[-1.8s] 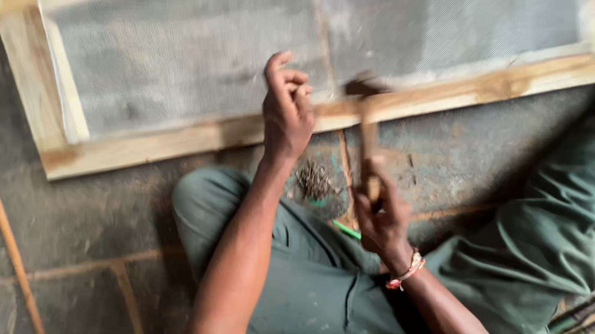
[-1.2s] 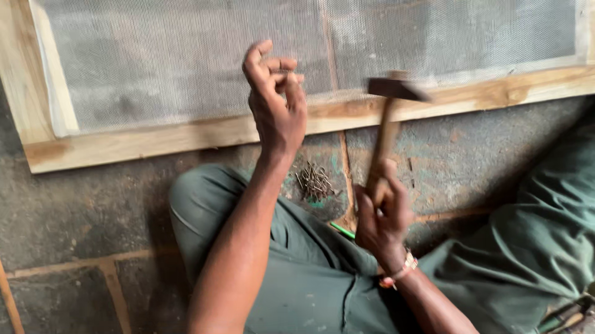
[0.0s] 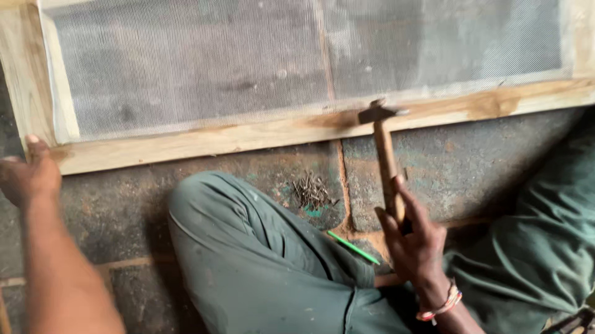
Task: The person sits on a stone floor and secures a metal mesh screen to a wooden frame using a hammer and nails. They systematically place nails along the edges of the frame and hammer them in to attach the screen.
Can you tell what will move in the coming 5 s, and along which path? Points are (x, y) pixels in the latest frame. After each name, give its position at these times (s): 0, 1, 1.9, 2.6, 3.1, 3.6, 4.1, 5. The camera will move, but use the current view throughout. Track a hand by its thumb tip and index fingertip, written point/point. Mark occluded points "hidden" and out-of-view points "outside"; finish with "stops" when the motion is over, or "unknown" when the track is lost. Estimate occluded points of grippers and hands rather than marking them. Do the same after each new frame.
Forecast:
wooden-handled hammer: (387, 162) (435, 166) (483, 171) (419, 173) (416, 173) (451, 171) (458, 177) (445, 172)
right hand: (380, 212)/(401, 178) (418, 198)/(443, 163) (460, 199)/(487, 168) (408, 208)/(425, 172) (405, 209)/(423, 172) (435, 204)/(457, 169) (442, 201)/(464, 170) (430, 204)/(451, 170)

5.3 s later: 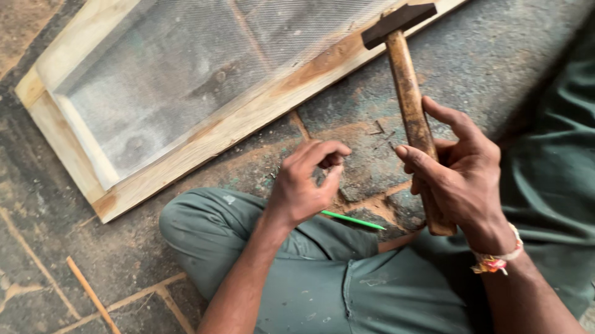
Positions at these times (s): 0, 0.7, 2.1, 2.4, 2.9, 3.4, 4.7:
wooden-handled hammer: (412, 107) (408, 109) (408, 111) (409, 112) (399, 118) (394, 114) (352, 125)
left hand: (338, 167)/(344, 153) (284, 164)/(284, 160) (296, 163)/(297, 154) (292, 164)/(300, 157) (248, 89)/(252, 85) (259, 89)/(260, 86) (262, 92)/(263, 87)
right hand: (404, 152)/(422, 101) (401, 151)/(418, 102) (402, 156)/(418, 105) (402, 156)/(419, 106) (394, 158)/(409, 109) (389, 159)/(407, 108) (362, 176)/(366, 127)

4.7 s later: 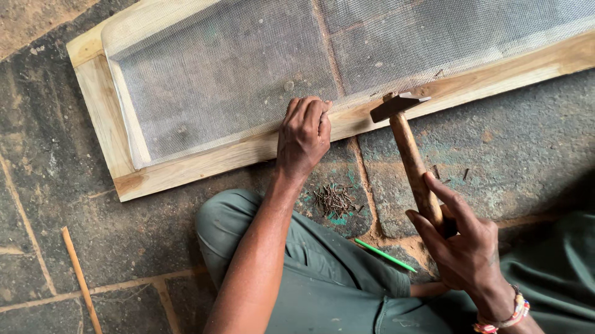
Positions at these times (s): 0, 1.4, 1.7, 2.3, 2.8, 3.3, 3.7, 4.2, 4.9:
wooden-handled hammer: (415, 167) (370, 149) (366, 149) (377, 151) (375, 149) (367, 149) (397, 163) (430, 184) (457, 169)
wooden frame with mesh screen: (364, 39) (364, 39) (364, 39) (364, 39) (364, 39) (364, 39) (351, 29) (353, 41) outside
left hand: (322, 111)/(324, 107) (318, 108)/(309, 95) (301, 104)/(285, 82) (286, 86)/(268, 70) (282, 80)/(263, 67) (264, 73)/(251, 66) (117, 151)/(93, 171) (139, 157)/(142, 185) (185, 160)/(162, 169)
right hand: (412, 218)/(432, 174) (375, 197)/(382, 164) (372, 196)/(378, 167) (369, 198)/(384, 163) (364, 194)/(379, 163) (366, 188)/(369, 164) (398, 215)/(414, 177) (420, 210)/(444, 174) (445, 188)/(462, 155)

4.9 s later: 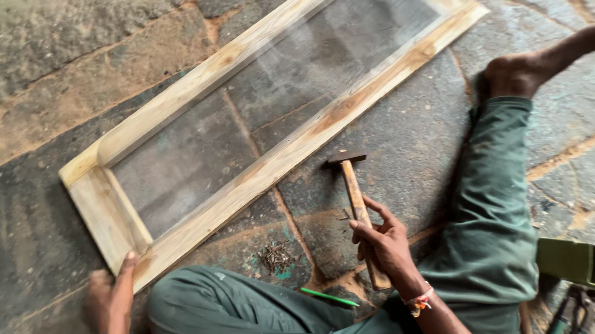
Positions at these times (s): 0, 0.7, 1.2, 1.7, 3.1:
wooden frame with mesh screen: (284, 100) (268, 114) stops
left hand: (135, 254)/(110, 270) (272, 242)/(273, 237) (279, 245)/(278, 240) (283, 248)/(281, 242) (287, 244)/(289, 243)
right hand: (353, 225)/(360, 198) (348, 232)/(358, 209) stops

